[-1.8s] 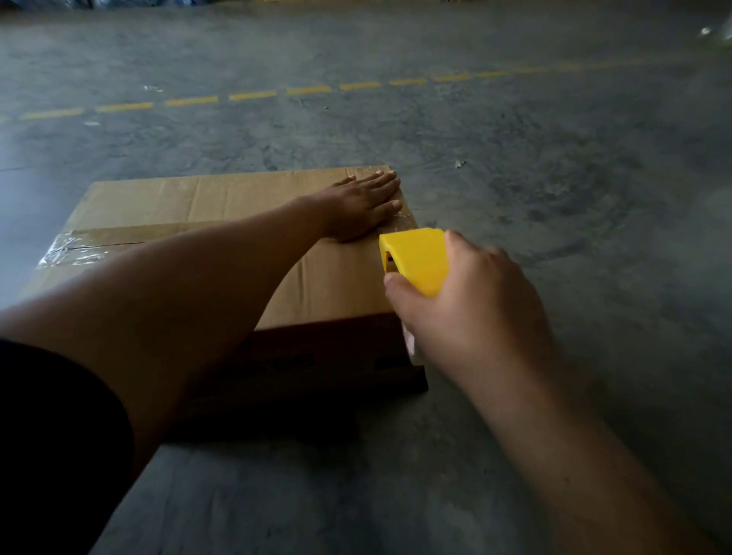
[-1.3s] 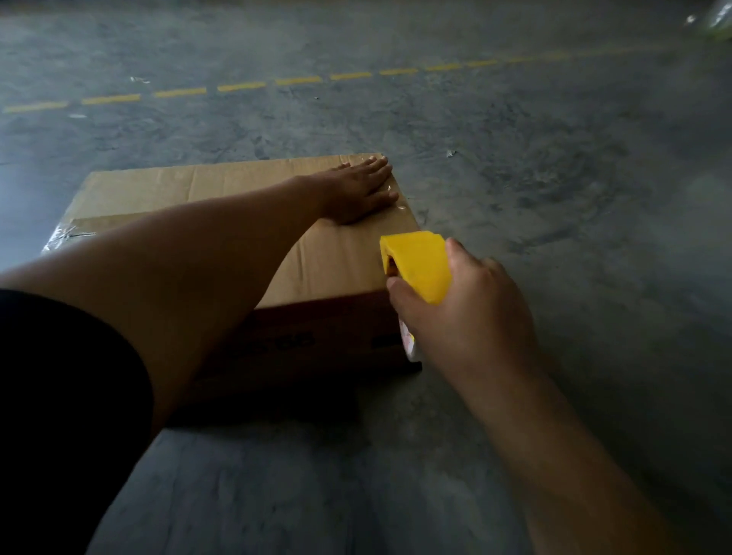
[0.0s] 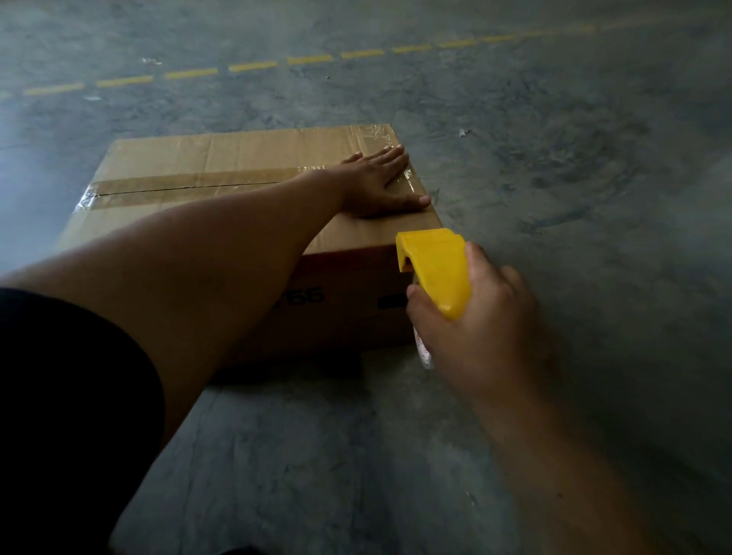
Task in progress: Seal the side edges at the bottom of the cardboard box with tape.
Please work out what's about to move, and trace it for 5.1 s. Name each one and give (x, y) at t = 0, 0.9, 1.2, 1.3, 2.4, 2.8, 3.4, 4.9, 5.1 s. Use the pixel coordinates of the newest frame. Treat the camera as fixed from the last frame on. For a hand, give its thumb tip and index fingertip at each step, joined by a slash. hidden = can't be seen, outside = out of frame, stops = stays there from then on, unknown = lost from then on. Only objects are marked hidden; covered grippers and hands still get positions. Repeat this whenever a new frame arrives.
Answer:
yellow tape dispenser with clear tape roll: (437, 286) (439, 319) (441, 317) (439, 345) (378, 189) (307, 182) (226, 230) (288, 182) (291, 186)
left hand: (423, 202)/(407, 151) (425, 206)/(409, 154) (427, 213)/(410, 155) (426, 214)/(409, 157) (344, 113)/(348, 172) unknown
right hand: (410, 283)/(469, 233) (415, 316)/(469, 265) (426, 306)/(462, 279) (425, 320)/(455, 303) (350, 183)/(396, 113) (281, 178)/(316, 114) (205, 239)/(243, 149) (274, 200)/(312, 132) (274, 203)/(312, 138)

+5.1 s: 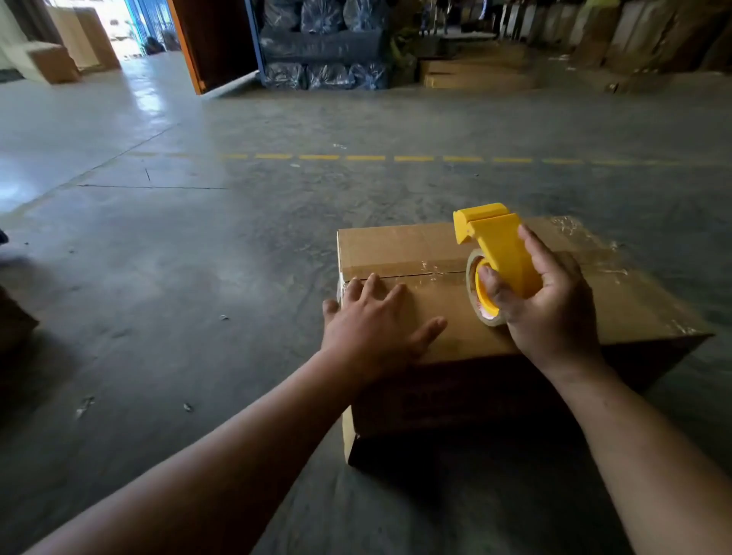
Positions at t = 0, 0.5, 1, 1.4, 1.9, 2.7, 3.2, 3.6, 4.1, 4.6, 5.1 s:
yellow tape dispenser with clear tape roll: (499, 261) (434, 282) (411, 270) (375, 257) (378, 267) (369, 267) (370, 272) (370, 272) (374, 310) (375, 311) (381, 360)
left hand: (441, 319)/(403, 282) (390, 213)/(423, 254) (378, 255)/(383, 264) (360, 232)/(362, 237) (363, 212)/(361, 214) (361, 225)/(360, 230) (359, 221)/(363, 220) (371, 227)/(378, 218) (372, 241)/(380, 223) (374, 274)/(388, 246) (380, 258)/(386, 236)
right hand: (486, 271)/(524, 227) (430, 289)/(446, 236) (407, 278)/(424, 223) (352, 247)/(389, 209) (349, 255)/(391, 220) (340, 251)/(383, 224) (343, 249)/(383, 224) (346, 248)/(382, 236) (346, 290)/(392, 250) (346, 290)/(394, 255) (344, 353)/(403, 297)

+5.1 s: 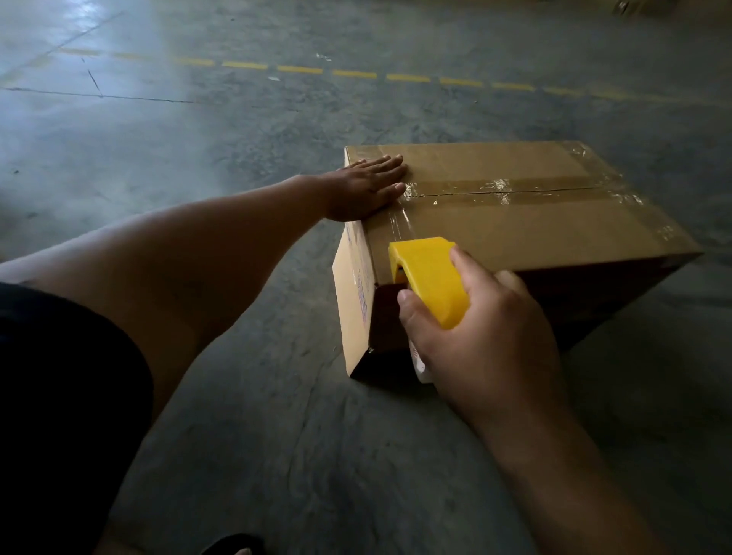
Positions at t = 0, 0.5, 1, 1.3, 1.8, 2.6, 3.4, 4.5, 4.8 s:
yellow tape dispenser with clear tape roll: (432, 295) (434, 311) (433, 291) (432, 321) (436, 331) (441, 342) (520, 300) (667, 350) (652, 363)
left hand: (400, 188)/(403, 164) (417, 203)/(421, 179) (424, 213)/(425, 181) (420, 215)/(424, 180) (426, 223)/(430, 183) (430, 227)/(433, 187) (448, 239)/(442, 209) (678, 264)/(675, 214) (679, 262)/(676, 211)
right hand: (399, 288)/(452, 229) (407, 305)/(458, 249) (406, 282)/(454, 231) (409, 325)/(461, 268) (419, 335)/(462, 288) (423, 343)/(466, 298) (505, 290)/(550, 252) (655, 369)/(679, 342) (639, 380)/(646, 347)

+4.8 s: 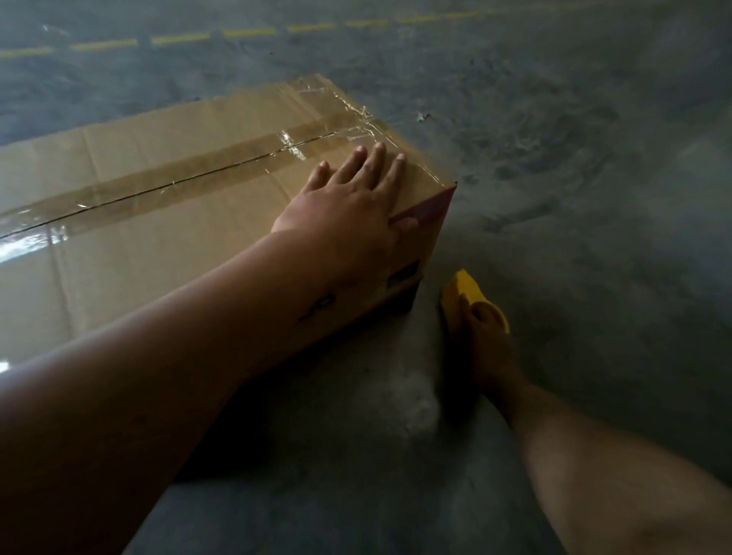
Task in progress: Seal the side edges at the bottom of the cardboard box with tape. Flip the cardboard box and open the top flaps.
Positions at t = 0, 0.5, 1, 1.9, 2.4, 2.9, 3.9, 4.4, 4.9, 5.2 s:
brown cardboard box: (206, 246) (206, 246) (222, 259) (172, 329) (20, 227) (125, 286) (154, 286) (112, 299) (28, 218) (108, 283)
yellow tape dispenser with clear tape roll: (471, 311) (456, 320) stops
left hand: (414, 214)/(401, 146) (406, 196)/(394, 149) (28, 232)/outside outside outside outside outside outside outside outside
right hand: (463, 336)/(463, 296) (476, 207)/(476, 199) (304, 138)/(346, 101) (269, 227)/(316, 167) (212, 201)/(276, 61) (285, 347)/(328, 270) (243, 196)/(291, 157) (257, 239)/(304, 170) (240, 239)/(297, 135) (258, 318)/(309, 223)

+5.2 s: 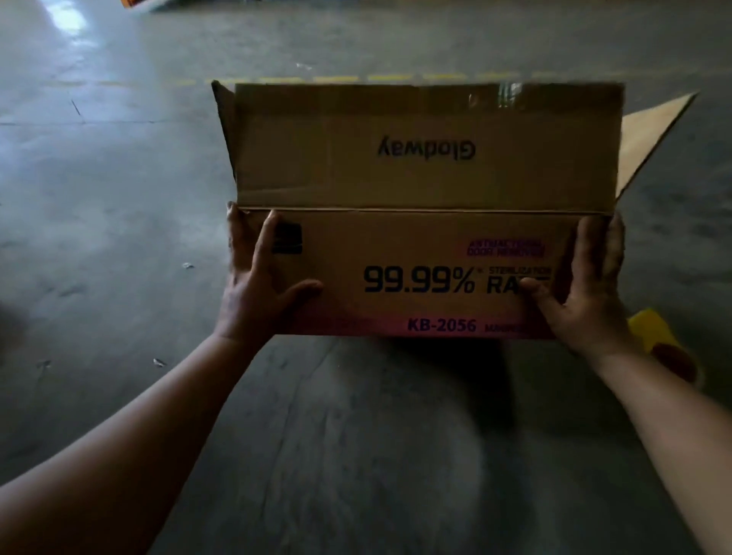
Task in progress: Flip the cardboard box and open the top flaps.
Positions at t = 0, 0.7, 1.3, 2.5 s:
brown cardboard box: (429, 229) (423, 245) (422, 249) (429, 254)
left hand: (319, 283)/(269, 212) (322, 363)/(285, 294) (295, 361)/(253, 298) (260, 223)/(226, 195)
right hand: (527, 279)/(588, 217) (489, 351)/(535, 312) (499, 351)/(559, 308) (449, 272)/(444, 263)

